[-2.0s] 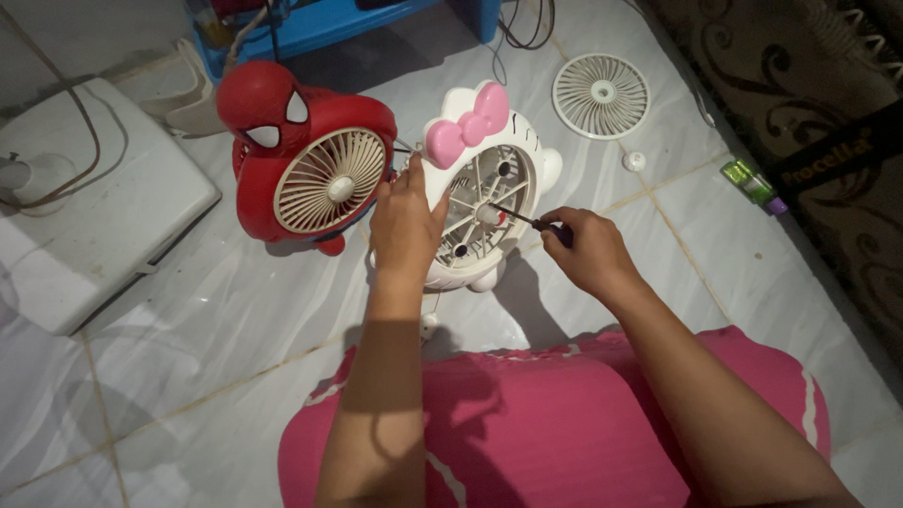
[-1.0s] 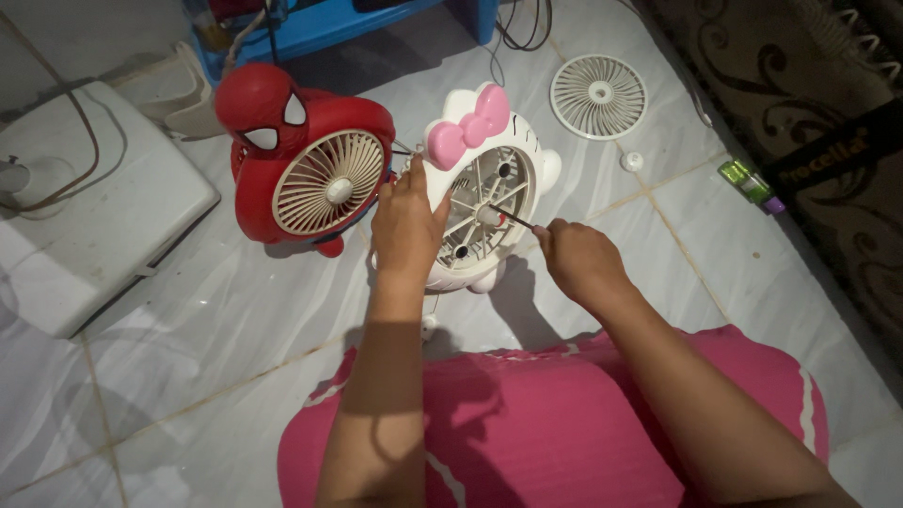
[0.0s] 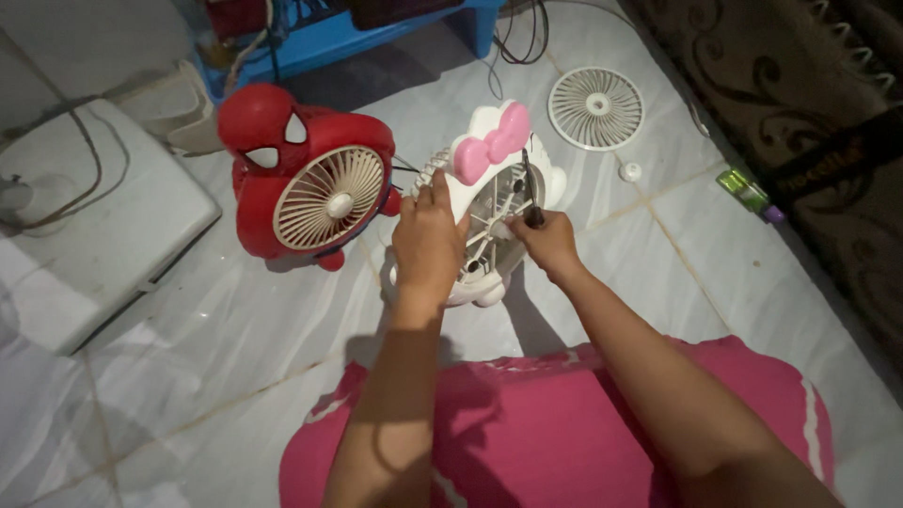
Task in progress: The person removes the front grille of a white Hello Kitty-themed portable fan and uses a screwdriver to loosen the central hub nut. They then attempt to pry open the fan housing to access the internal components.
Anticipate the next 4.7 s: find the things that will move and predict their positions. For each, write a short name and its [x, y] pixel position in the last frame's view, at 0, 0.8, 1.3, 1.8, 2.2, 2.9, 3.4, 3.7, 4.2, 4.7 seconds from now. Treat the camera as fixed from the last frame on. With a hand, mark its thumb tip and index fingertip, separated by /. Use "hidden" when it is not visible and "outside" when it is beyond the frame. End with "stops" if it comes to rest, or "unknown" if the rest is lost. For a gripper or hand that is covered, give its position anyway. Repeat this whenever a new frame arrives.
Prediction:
screwdriver with dark purple handle: [532, 202] [535, 197] [537, 201] [569, 218] [544, 220] [542, 217] [538, 229] [538, 235] [540, 239] [550, 242]
left hand: [468, 214]/[438, 172] [471, 213]/[440, 172] [472, 215]/[442, 173] [449, 208]/[417, 166] [437, 209]/[403, 180] [441, 214]/[407, 188] [439, 214]/[404, 187] [441, 214]/[405, 185] stops
right hand: [511, 221]/[509, 227] [506, 217]/[520, 231] [505, 216]/[517, 223] [574, 249]/[567, 218] [558, 225]/[565, 209] [565, 215]/[572, 207] [565, 246]/[575, 223] [560, 248]/[567, 226] [543, 246]/[559, 255] [554, 258]/[559, 231]

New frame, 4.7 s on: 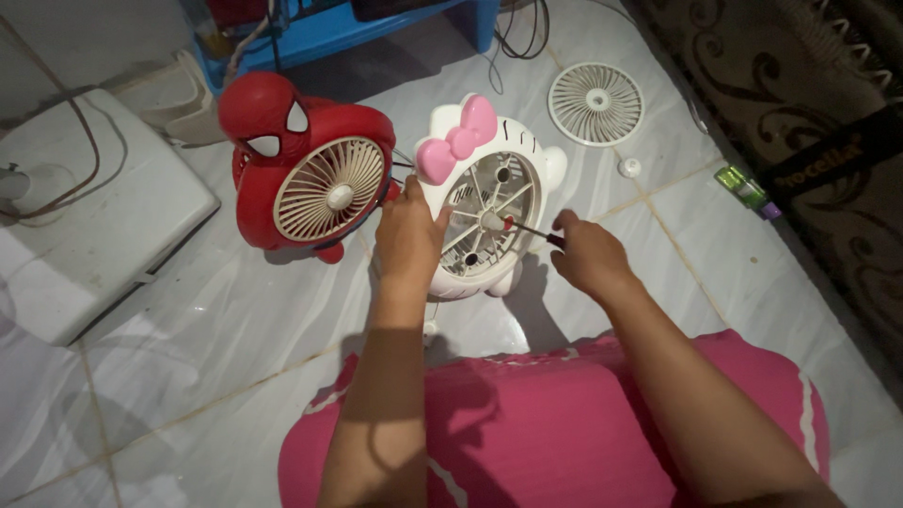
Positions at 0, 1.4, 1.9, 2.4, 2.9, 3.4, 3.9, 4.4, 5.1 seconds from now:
white Hello Kitty fan with pink bow: [480, 205] [494, 203] [495, 201] [497, 202] [498, 202] [498, 203] [506, 196] [508, 191] [496, 207]
screwdriver with dark purple handle: [550, 238] [540, 191] [544, 200] [545, 197] [545, 190] [549, 196] [647, 174] [647, 184] [599, 235]
left hand: [448, 210]/[411, 176] [482, 214]/[443, 177] [483, 215]/[441, 179] [486, 213]/[446, 177] [488, 216]/[447, 182] [490, 210]/[446, 181] [483, 210]/[446, 178] [483, 212]/[452, 178] [472, 215]/[436, 192]
right hand: [555, 254]/[560, 228] [516, 211]/[525, 221] [515, 206]/[521, 222] [518, 207]/[522, 220] [518, 208]/[527, 224] [526, 209]/[530, 223] [621, 189]/[626, 193] [629, 189]/[632, 195] [612, 253]/[611, 238]

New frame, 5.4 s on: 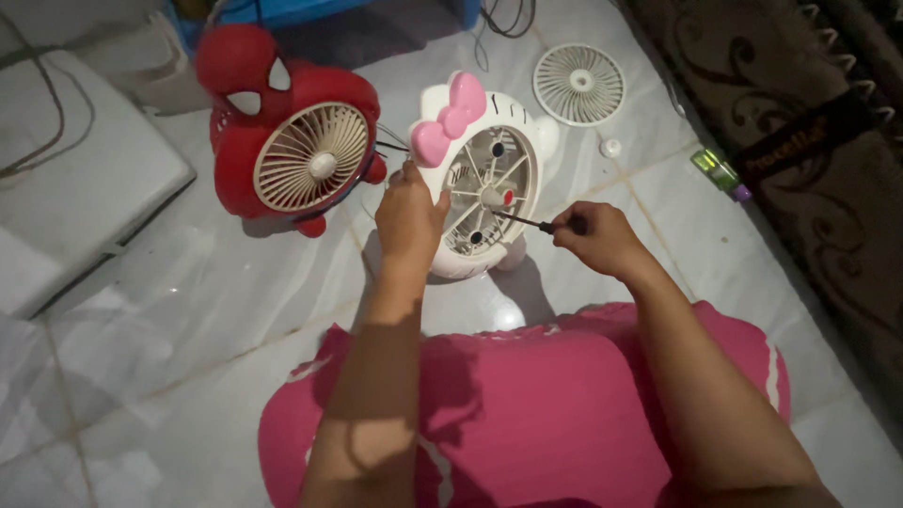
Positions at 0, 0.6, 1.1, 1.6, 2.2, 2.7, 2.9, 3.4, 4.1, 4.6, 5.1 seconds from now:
white Hello Kitty fan with pink bow: [474, 183] [478, 181] [478, 181] [480, 180] [469, 188] [480, 184] [479, 184] [492, 178] [496, 173] stops
screwdriver with dark purple handle: [545, 226] [539, 222] [541, 222] [542, 221] [542, 222] [545, 223] [549, 220] [557, 220] [561, 221] [563, 216] [569, 211]
left hand: [447, 190]/[413, 165] [451, 191]/[418, 167] [453, 192]/[418, 168] [456, 191]/[424, 171] [469, 180]/[437, 155] [484, 193]/[454, 132] [483, 196]/[452, 139] [509, 187]/[481, 123] [520, 188]/[511, 123] [519, 182]/[512, 118] [540, 172]/[551, 123]
right hand: [557, 237]/[556, 230] [552, 230]/[550, 226] [554, 230]/[552, 226] [553, 234]/[555, 221] [550, 235]/[555, 228] [562, 237]/[562, 227] [559, 232]/[561, 219] [576, 241]/[574, 229] [577, 238]/[576, 231] [570, 228]/[583, 212] [576, 225]/[584, 202]

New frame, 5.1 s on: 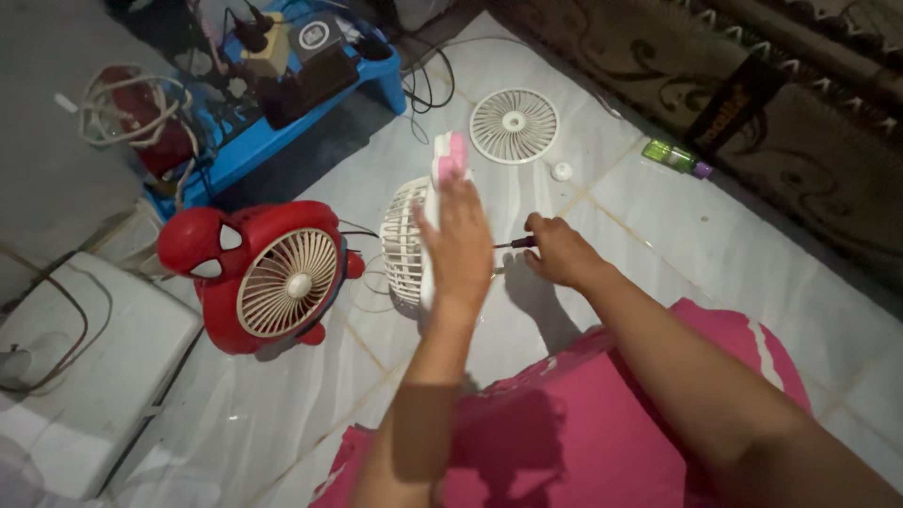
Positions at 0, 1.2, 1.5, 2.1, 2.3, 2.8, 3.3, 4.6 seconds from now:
screwdriver with dark purple handle: [521, 243] [528, 248] [525, 251] [524, 253] [524, 253] [524, 259] [513, 256] [505, 254]
left hand: [472, 224]/[463, 182] [505, 256]/[511, 248] [506, 253]/[511, 252] [512, 255]/[514, 254] [511, 252]/[513, 251] [508, 259]/[511, 258] [479, 264]/[481, 252] [460, 263]/[468, 240]
right hand: [531, 254]/[532, 231] [558, 253]/[550, 240] [540, 271]/[533, 242] [533, 268]/[526, 242] [528, 267]/[524, 256] [522, 278]/[522, 263] [516, 267]/[512, 255] [508, 259]/[505, 257]

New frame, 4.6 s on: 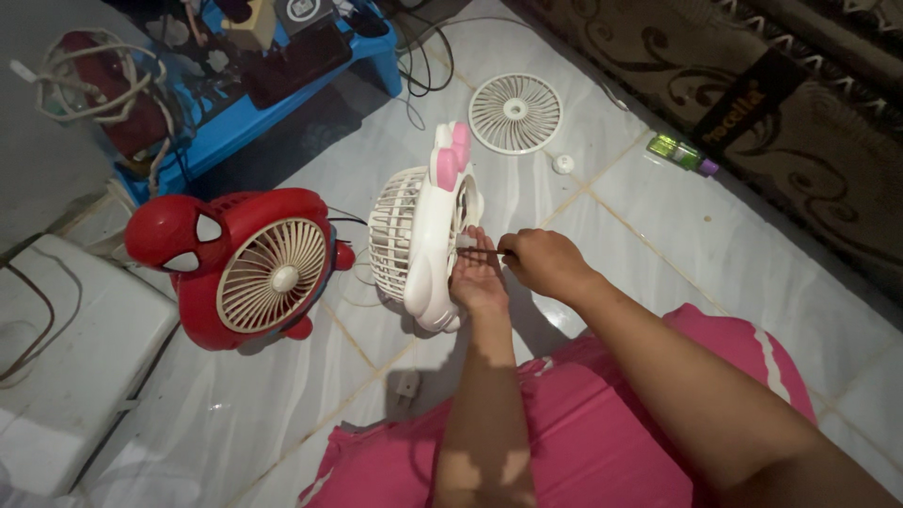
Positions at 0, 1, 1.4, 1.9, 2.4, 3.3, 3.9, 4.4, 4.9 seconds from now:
screwdriver with dark purple handle: [506, 253] [508, 255] [506, 257] [509, 259] [514, 252] [474, 262] [474, 263] [479, 252] [485, 249]
right hand: [509, 258]/[507, 256] [513, 261]/[514, 261] [511, 262]/[508, 259] [524, 266]/[509, 256] [521, 260]/[517, 250] [465, 262]/[462, 250] [467, 266]/[466, 253] [470, 261]/[469, 232] [477, 258]/[473, 236]

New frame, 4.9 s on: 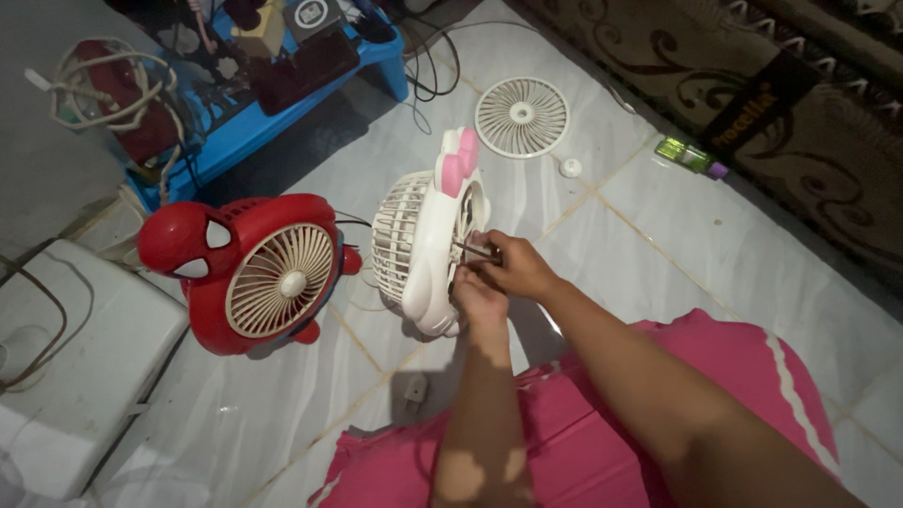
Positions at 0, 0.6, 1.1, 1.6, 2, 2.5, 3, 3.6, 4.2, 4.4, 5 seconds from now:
white Hello Kitty fan with pink bow: [430, 236] [434, 237] [434, 237] [434, 237] [434, 237] [466, 218] [433, 237] [434, 251] [437, 255] [439, 245] [457, 249]
screwdriver with dark purple handle: [490, 255] [518, 235] [533, 201] [611, 170] [599, 158] [601, 143] [502, 265] [468, 261] [544, 266] [572, 204] [509, 225]
small translucent hub piece: hidden [489, 240] [512, 209] [592, 185] [588, 174] [572, 203] hidden hidden hidden hidden hidden
left hand: [464, 259]/[474, 235] [470, 248]/[483, 234] [496, 216]/[493, 212] [556, 210]/[553, 211] [571, 202]/[569, 195] [516, 261]/[511, 236] [452, 287]/[427, 266] [400, 279]/[378, 264] [407, 286]/[401, 239] [394, 224]/[398, 187] [471, 299]/[448, 266]
right hand: [481, 264]/[477, 242] [494, 254]/[499, 239] [510, 219]/[514, 202] [590, 189]/[603, 181] [586, 177]/[596, 164] [590, 152]/[594, 145] [478, 258]/[476, 248] [451, 262]/[455, 265] [529, 285]/[547, 278] [547, 232]/[550, 216] [510, 257]/[501, 215]

